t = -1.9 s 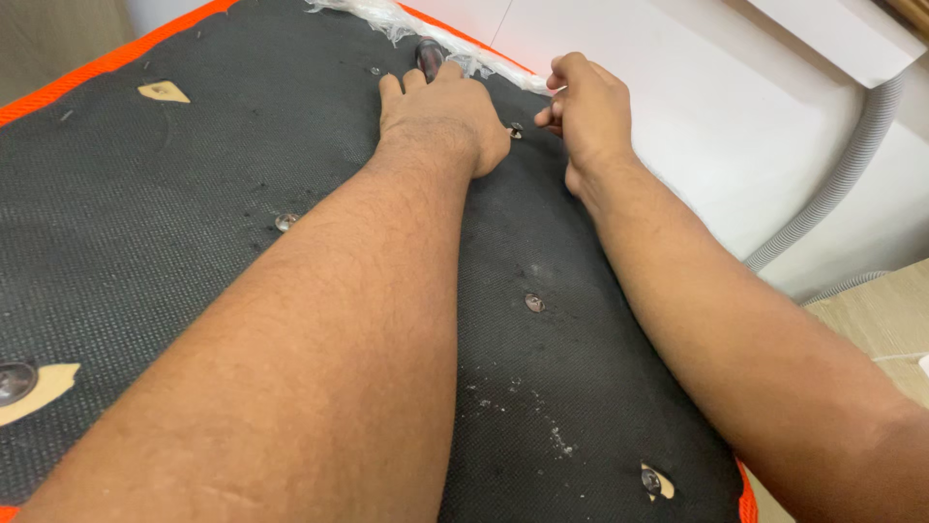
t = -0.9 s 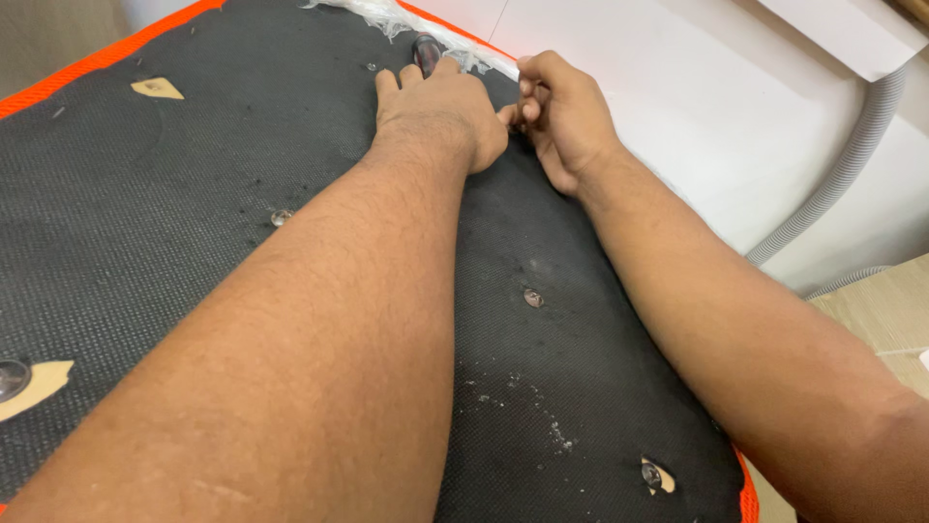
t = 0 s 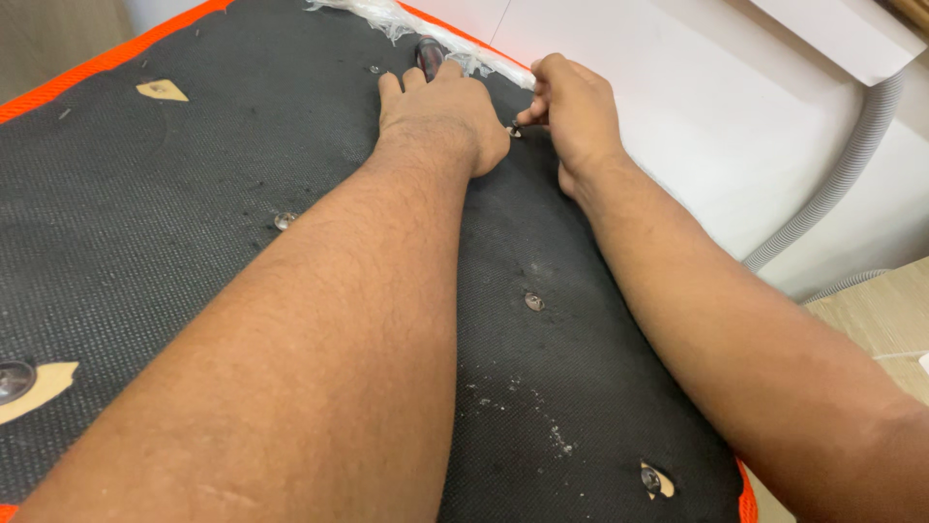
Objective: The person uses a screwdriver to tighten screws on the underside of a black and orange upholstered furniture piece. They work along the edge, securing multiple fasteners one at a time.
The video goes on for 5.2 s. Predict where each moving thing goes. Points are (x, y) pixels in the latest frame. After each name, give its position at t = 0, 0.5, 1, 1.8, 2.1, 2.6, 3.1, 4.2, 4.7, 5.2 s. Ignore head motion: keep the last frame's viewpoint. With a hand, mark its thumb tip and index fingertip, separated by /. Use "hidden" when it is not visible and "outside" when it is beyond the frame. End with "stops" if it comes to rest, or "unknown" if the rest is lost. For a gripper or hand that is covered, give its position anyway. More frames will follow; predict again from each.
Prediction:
right hand: (544, 67)/(535, 91) (548, 58)/(545, 80) (528, 61)/(527, 88) (530, 47)/(529, 81) (559, 48)/(558, 77) (543, 53)/(537, 81) (545, 56)/(539, 78) (531, 55)/(526, 83) (539, 58)/(536, 79) (544, 52)/(540, 78)

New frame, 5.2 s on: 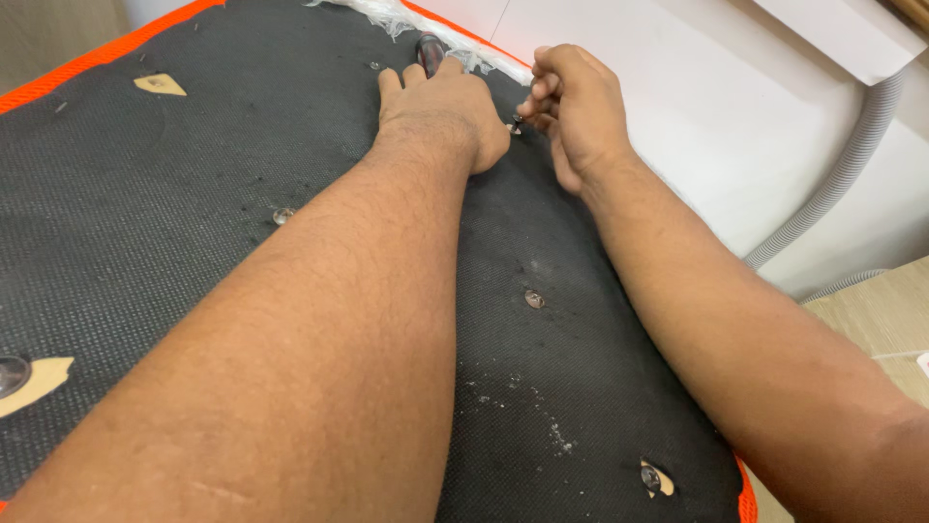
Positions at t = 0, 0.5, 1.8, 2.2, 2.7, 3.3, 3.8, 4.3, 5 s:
right hand: (544, 52)/(540, 78) (525, 59)/(519, 89) (536, 58)/(530, 83) (545, 52)/(537, 79) (538, 57)/(532, 80) (548, 56)/(544, 77) (544, 56)/(536, 82) (534, 56)/(529, 86) (542, 55)/(536, 80)

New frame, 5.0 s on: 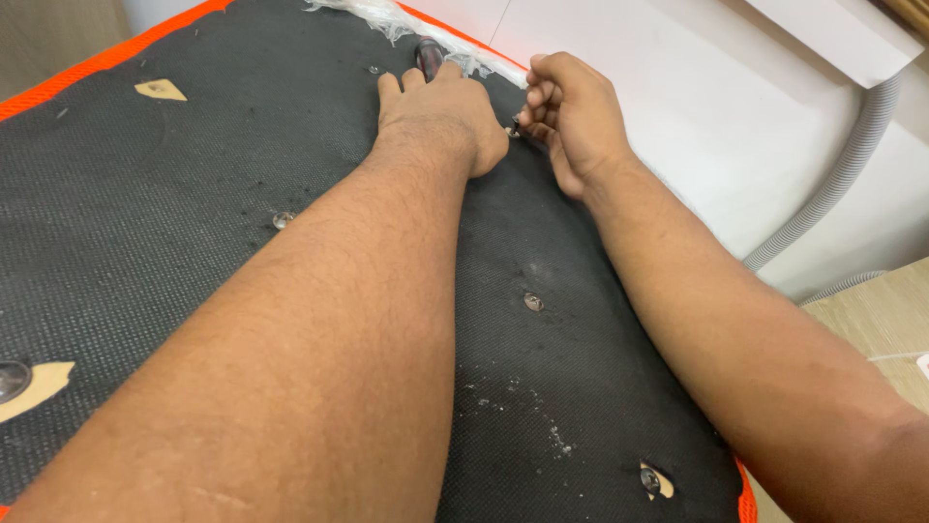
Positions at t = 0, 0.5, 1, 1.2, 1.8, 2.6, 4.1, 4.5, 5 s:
left hand: (477, 137)/(469, 126) (484, 134)/(470, 122) (483, 133)/(470, 120) (498, 123)/(469, 116) (483, 133)/(468, 117) stops
right hand: (540, 60)/(534, 85) (527, 59)/(529, 92) (512, 86)/(518, 81) (510, 126)/(518, 110) (509, 120)/(509, 93) (511, 120)/(522, 101) (513, 116)/(522, 103) stops

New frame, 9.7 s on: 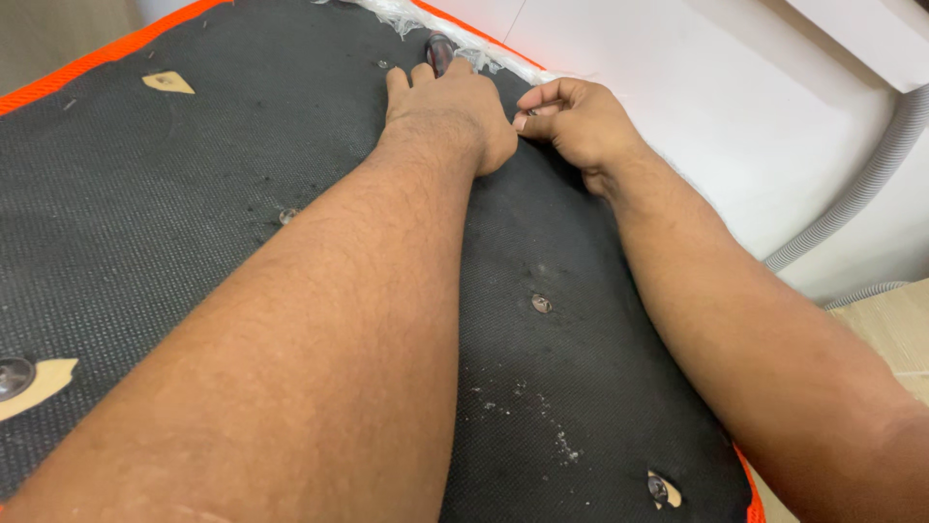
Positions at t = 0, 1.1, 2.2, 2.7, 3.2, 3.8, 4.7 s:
dark metal screw: (528, 115) (519, 88) hidden (515, 70) (514, 72) (512, 75) hidden
left hand: (497, 130)/(477, 116) (527, 105)/(493, 85) (506, 54)/(479, 74) (497, 48)/(484, 86) (516, 79)/(490, 101) (504, 88)/(487, 90) (508, 73)/(491, 79)
right hand: (519, 123)/(522, 109) (531, 68)/(532, 70) (518, 76)/(507, 92) (523, 75)/(520, 71) (524, 71)/(522, 93) (526, 72)/(525, 86) (532, 69)/(514, 78)

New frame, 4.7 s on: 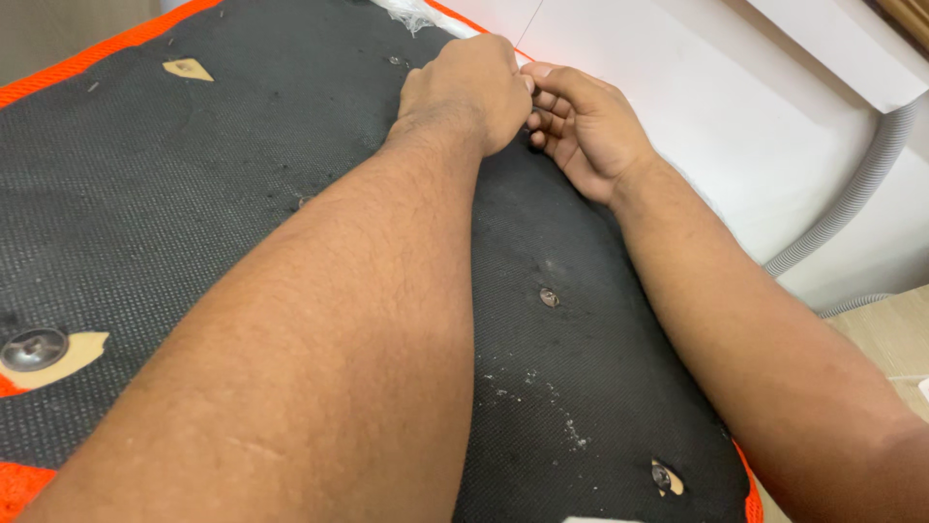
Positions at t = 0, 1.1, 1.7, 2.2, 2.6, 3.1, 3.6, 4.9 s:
black and red screwdriver: hidden hidden (527, 40) (524, 75) (523, 79) stops
dark metal screw: hidden (539, 70) (529, 115) (535, 111) (533, 119) (532, 117) (532, 115) (532, 127)
left hand: (520, 75)/(502, 80) (484, 122)/(469, 85) (510, 48)/(471, 47) (509, 107)/(480, 86) (499, 117)/(483, 102) (507, 115)/(484, 101) (495, 118)/(482, 104) (491, 119)/(481, 107)
right hand: (543, 71)/(524, 80) (550, 76)/(539, 64) (528, 120)/(527, 108) (531, 119)/(527, 108) (537, 123)/(533, 111) (534, 124)/(530, 114) (530, 119)/(531, 110) (536, 114)/(524, 115)

